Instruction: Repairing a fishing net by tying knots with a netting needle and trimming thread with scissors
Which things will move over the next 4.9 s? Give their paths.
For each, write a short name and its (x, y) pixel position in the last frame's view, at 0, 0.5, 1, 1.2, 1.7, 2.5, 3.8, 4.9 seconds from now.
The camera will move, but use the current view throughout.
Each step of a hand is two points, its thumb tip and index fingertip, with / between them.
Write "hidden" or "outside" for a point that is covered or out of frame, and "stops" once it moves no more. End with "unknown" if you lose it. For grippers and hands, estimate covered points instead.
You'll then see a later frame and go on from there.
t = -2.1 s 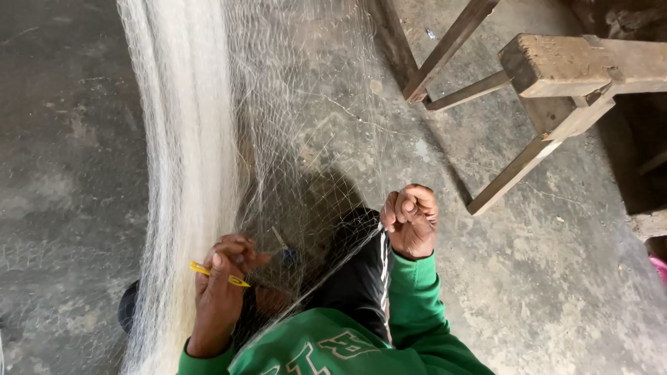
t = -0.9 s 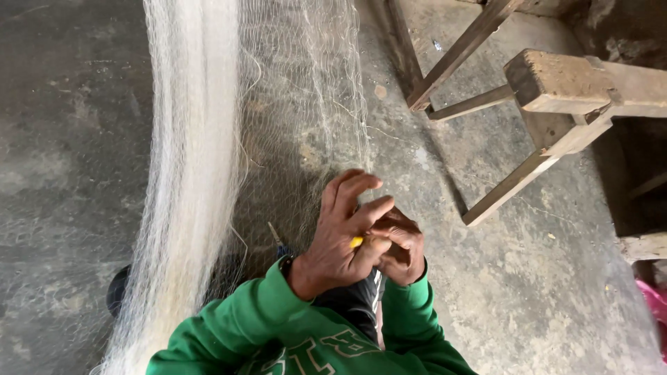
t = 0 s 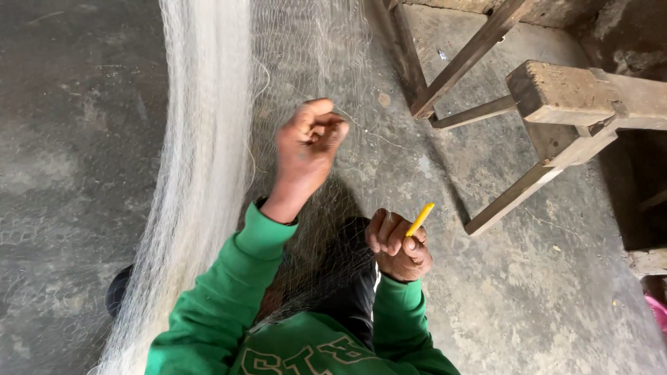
yellow netting needle: (418, 222) (397, 207) (364, 230) (350, 231) (383, 226) (376, 216) (370, 228) (361, 223)
white fishing net: (240, 167) (228, 171) (229, 161) (220, 163) (220, 168) (227, 167) (212, 177) (216, 167)
left hand: (349, 124)/(338, 105) (298, 136)/(284, 131) (261, 142)/(246, 144) (243, 162)/(236, 151) (283, 153)/(273, 155) (251, 152)/(242, 144) (271, 163)/(262, 166) (255, 182)/(250, 169)
right hand: (406, 245)/(390, 250) (399, 232)/(385, 240) (369, 247)/(356, 257) (363, 248)/(348, 257) (396, 248)/(384, 259) (390, 241)/(381, 251) (391, 250)/(382, 260) (388, 241)/(378, 252)

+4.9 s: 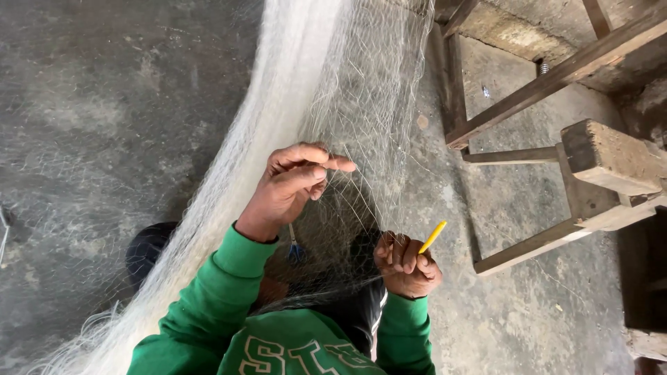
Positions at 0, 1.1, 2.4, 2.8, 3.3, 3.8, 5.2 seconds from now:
yellow netting needle: (430, 240) (411, 233) (372, 194) (345, 212) stops
blue-handled scissors: (294, 246) (294, 246) (294, 246) (294, 246) (294, 246) (316, 245) (405, 178)
white fishing net: (281, 151) (322, 161) (311, 194) (318, 199) (315, 180) (324, 179) (308, 171)
left hand: (323, 175)/(323, 161) (292, 164)/(288, 161) (265, 147)/(256, 145) (302, 163)/(299, 159) (311, 151)/(307, 152) (310, 163)/(301, 160) (310, 147)/(313, 154)
right hand: (422, 261)/(409, 269) (402, 259)/(391, 268) (363, 204)/(364, 206) (330, 230)/(339, 227) (293, 251)/(297, 228) (319, 243)/(319, 252) (365, 174)/(366, 151)

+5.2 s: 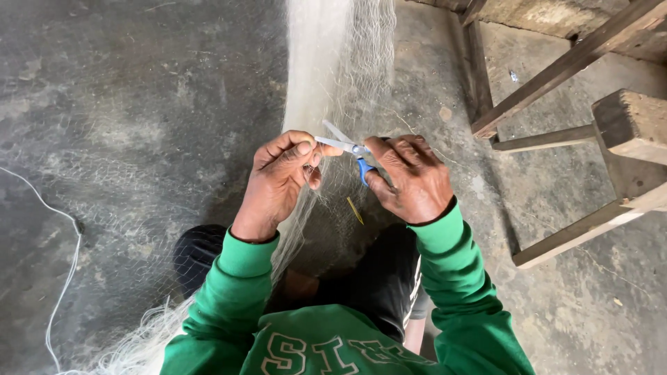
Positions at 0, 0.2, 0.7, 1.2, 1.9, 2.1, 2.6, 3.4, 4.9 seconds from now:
blue-handled scissors: (357, 151) (357, 150) (354, 148) (350, 145) (354, 135) (338, 133) (305, 128) (291, 129) (345, 223)
white fishing net: (310, 167) (310, 166) (297, 167) (286, 167) (284, 164) (281, 169) (269, 173) (265, 177) (266, 159)
left hand: (309, 144)/(314, 150) (306, 145)/(308, 150) (303, 147)/(308, 151) (299, 148)/(302, 153) (251, 147)/(252, 156) (237, 150)/(239, 159) (212, 152)/(214, 161) (204, 153)/(208, 162) (198, 124)/(208, 134)
right hand: (367, 166)/(365, 142) (365, 160)/(363, 140) (359, 159)/(358, 139) (359, 157)/(355, 140) (370, 147)/(365, 127) (366, 143)/(355, 126) (344, 128)/(322, 114) (328, 127)/(307, 111) (332, 227)/(330, 212)

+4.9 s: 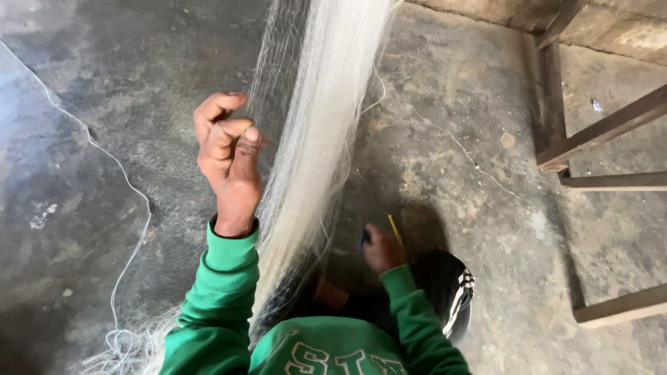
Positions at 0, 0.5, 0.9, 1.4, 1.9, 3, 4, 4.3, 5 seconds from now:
yellow netting needle: (396, 231) (396, 231) (396, 231) (361, 221) (369, 199) (269, 72) (336, 100) (324, 114) (332, 109)
blue-handled scissors: (366, 236) (357, 256) (335, 234) stops
white fishing net: (307, 167) (325, 162) (323, 175) (292, 154) (279, 154) (281, 155) (292, 173) (294, 172) (293, 166)
left hand: (252, 128)/(260, 139) (275, 110)/(273, 114) (297, 113)/(300, 115) (281, 96)/(286, 108) (248, 76)/(250, 86) (272, 139)/(279, 136) (272, 126)/(279, 140) (280, 127)/(287, 142) (291, 139)/(301, 137)
right hand: (367, 241)/(368, 226) (347, 261)/(345, 254) (370, 237)/(376, 231) (358, 231)/(366, 222) (372, 202)/(367, 196) (290, 116)/(285, 103) (334, 120)/(321, 123) (308, 132)/(307, 134) (312, 120)/(307, 128)

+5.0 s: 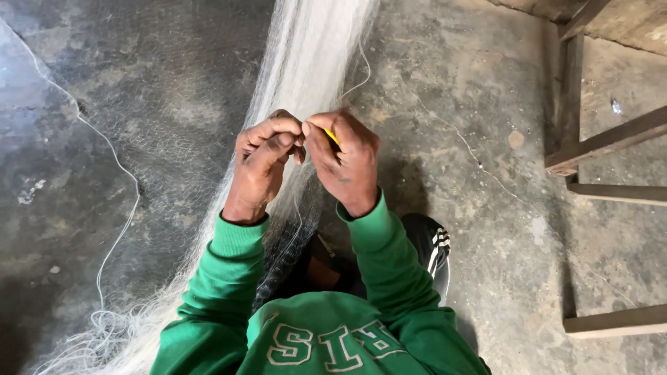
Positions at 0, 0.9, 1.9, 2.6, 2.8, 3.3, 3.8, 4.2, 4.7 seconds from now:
yellow netting needle: (331, 136) (324, 142) (322, 139) (323, 145) (325, 146) (329, 145) (334, 127) (315, 131) (359, 120)
white fishing net: (292, 167) (294, 164) (294, 162) (292, 159) (294, 159) (296, 158) (301, 154) (295, 157) (294, 161)
left hand: (292, 137)/(303, 134) (296, 124)/(301, 139) (292, 124)/(300, 139) (287, 123)/(294, 138) (287, 120)/(294, 138) (287, 118)/(294, 137) (298, 134)/(297, 157) (308, 143)/(304, 162) (282, 129)/(288, 147)
right hand: (315, 118)/(308, 127) (304, 128)/(302, 134) (301, 128)/(300, 135) (301, 134)/(300, 138) (305, 135)/(303, 139) (308, 135)/(306, 138) (327, 118)/(320, 116) (308, 125)/(305, 117) (364, 114)/(351, 113)

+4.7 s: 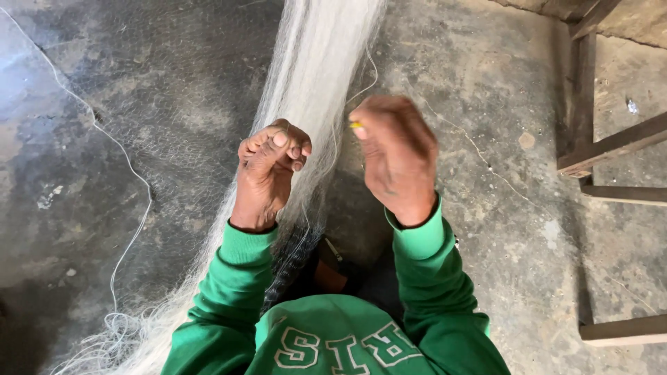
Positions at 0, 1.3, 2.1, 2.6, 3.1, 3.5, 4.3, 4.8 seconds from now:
yellow netting needle: (360, 126) (298, 248) (290, 139) (315, 145) (312, 141) (320, 163) (255, 330) (289, 245)
white fishing net: (297, 167) (302, 166) (298, 169) (293, 176) (293, 173) (295, 171) (295, 174) (285, 174)
left hand: (285, 136)/(291, 153) (288, 146)/(299, 159) (296, 160)/(299, 175) (282, 142)/(288, 156) (286, 144)/(295, 156) (292, 143)/(300, 156) (291, 165)/(304, 176) (220, 187)/(262, 172)
right hand: (364, 120)/(351, 119) (304, 244)/(286, 237) (293, 139)/(287, 138) (337, 136)/(321, 135) (325, 138)/(318, 141) (323, 160)/(310, 150) (266, 324)/(244, 324) (289, 245)/(284, 232)

